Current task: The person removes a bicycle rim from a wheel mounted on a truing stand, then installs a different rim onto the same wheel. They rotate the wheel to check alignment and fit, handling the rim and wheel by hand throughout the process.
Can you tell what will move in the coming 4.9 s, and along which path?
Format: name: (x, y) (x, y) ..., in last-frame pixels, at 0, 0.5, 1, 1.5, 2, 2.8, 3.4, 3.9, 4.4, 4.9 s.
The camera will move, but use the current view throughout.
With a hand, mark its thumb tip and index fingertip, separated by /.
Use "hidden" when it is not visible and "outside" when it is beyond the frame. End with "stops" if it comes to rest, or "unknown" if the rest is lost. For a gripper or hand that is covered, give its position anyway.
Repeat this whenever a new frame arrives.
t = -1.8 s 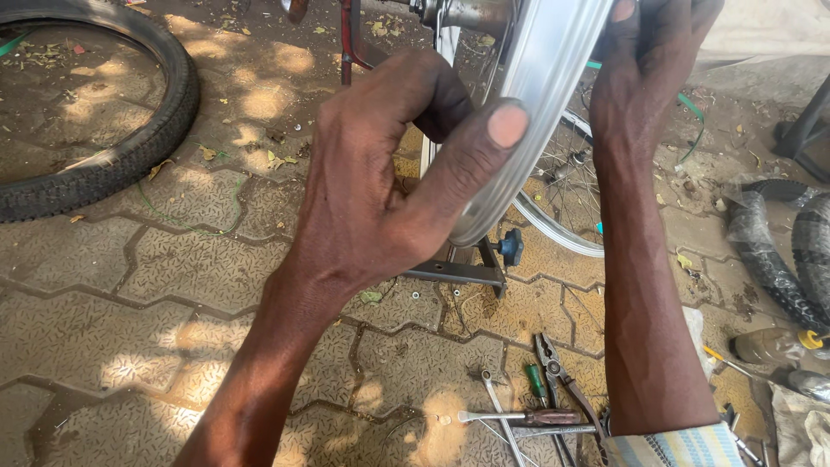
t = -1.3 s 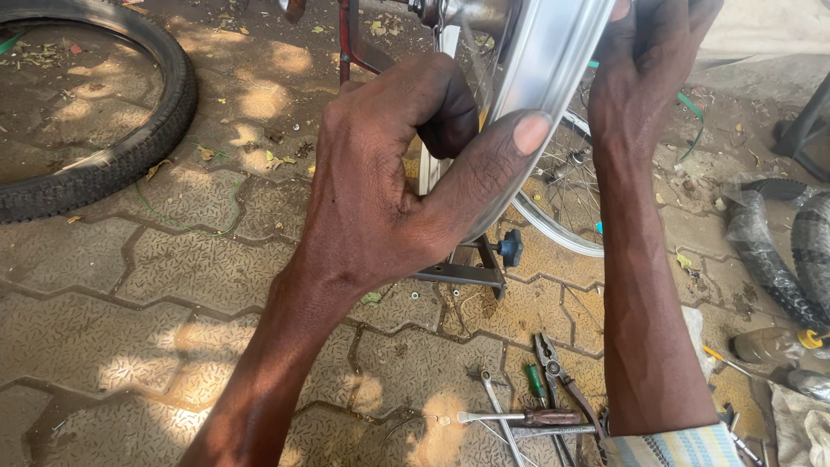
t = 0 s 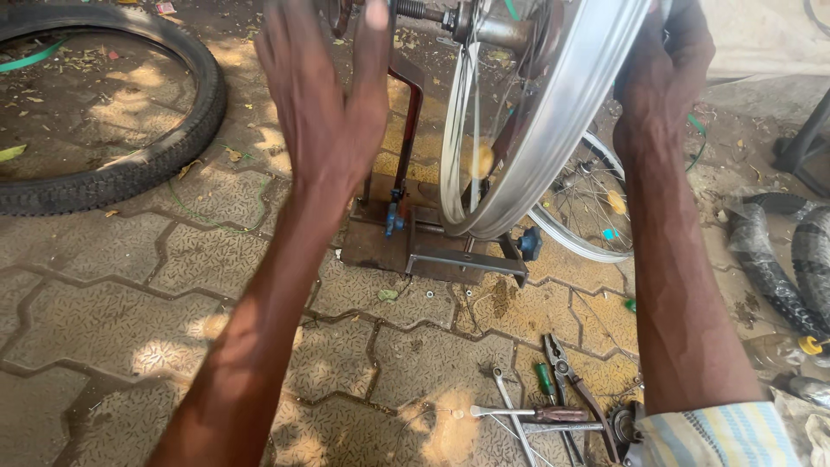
silver spoked bicycle wheel with wide rim: (538, 104) (538, 104) (538, 104) (538, 104) (538, 104) (538, 104) (538, 104) (535, 148) (616, 151) (569, 140)
right hand: (645, 2)/(639, 4) outside (638, 12)/(635, 27) (667, 42)/(667, 29) (648, 39)/(644, 52) unknown

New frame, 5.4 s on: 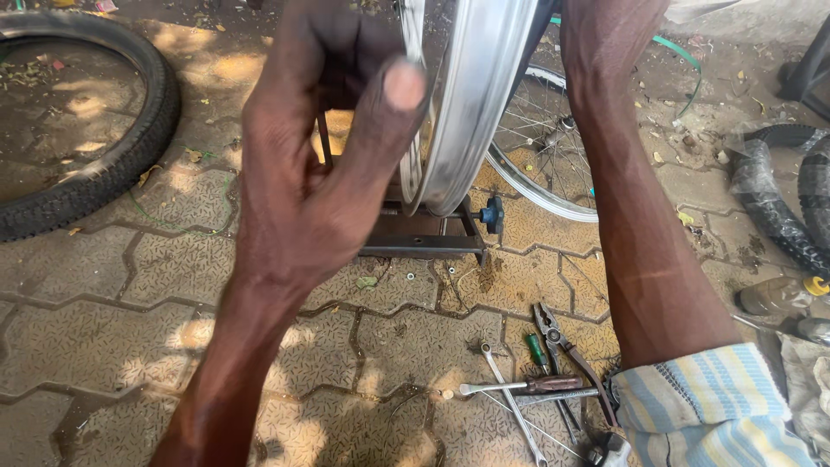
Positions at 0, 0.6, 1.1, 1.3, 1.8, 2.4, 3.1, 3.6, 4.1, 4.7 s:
silver spoked bicycle wheel with wide rim: (464, 91) (467, 78) (458, 64) (446, 67) (451, 60) (471, 47) (501, 84) (492, 59) (492, 58) (496, 49)
round metal spoke wrench: hidden hidden outside (541, 105) (490, 145) hidden hidden hidden hidden hidden
left hand: (397, 115)/(392, 106) (429, 181)/(437, 162) (423, 195)/(426, 195) (419, 193)/(420, 196) (422, 195)/(421, 198) (446, 119)/(440, 81) outside outside outside (458, 79)/outside
right hand: outside outside (633, 16)/(608, 5) (513, 126)/(522, 113) (473, 178)/(502, 118) (465, 117)/(485, 62) outside outside outside outside

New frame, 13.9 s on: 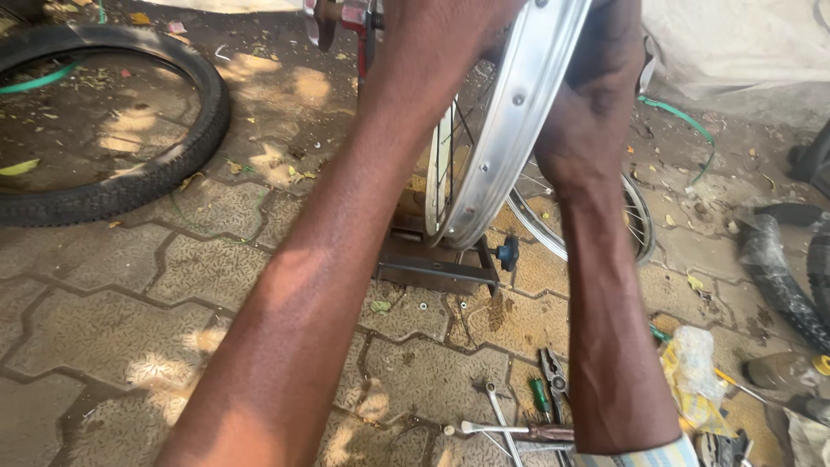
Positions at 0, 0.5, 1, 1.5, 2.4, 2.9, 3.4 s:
silver spoked bicycle wheel with wide rim: hidden hidden (506, 118) (499, 120) (523, 113) stops
round metal spoke wrench: hidden hidden hidden hidden (628, 20) (663, 19) (699, 19)
right hand: (507, 44)/outside (514, 54)/(532, 5) (654, 21)/(654, 20) (616, 36)/(619, 17) (621, 46)/(618, 59) (621, 53)/(620, 57) (677, 29)/(697, 25)

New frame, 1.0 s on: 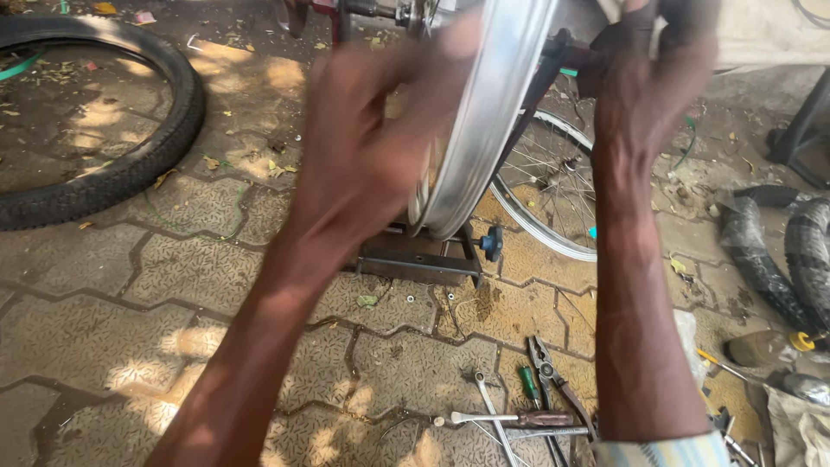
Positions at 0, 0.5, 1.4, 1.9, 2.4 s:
silver spoked bicycle wheel with wide rim: (486, 104) (480, 106) (504, 99) stops
round metal spoke wrench: hidden hidden (608, 3) (643, 2) (678, 1)
left hand: (429, 85)/(455, 116) (372, 103)/(394, 136) outside/(338, 6) unknown
right hand: (633, 2)/(633, 1) (596, 19)/outside (601, 30)/(598, 43) (601, 36)/(601, 41) (657, 11)/(676, 7)

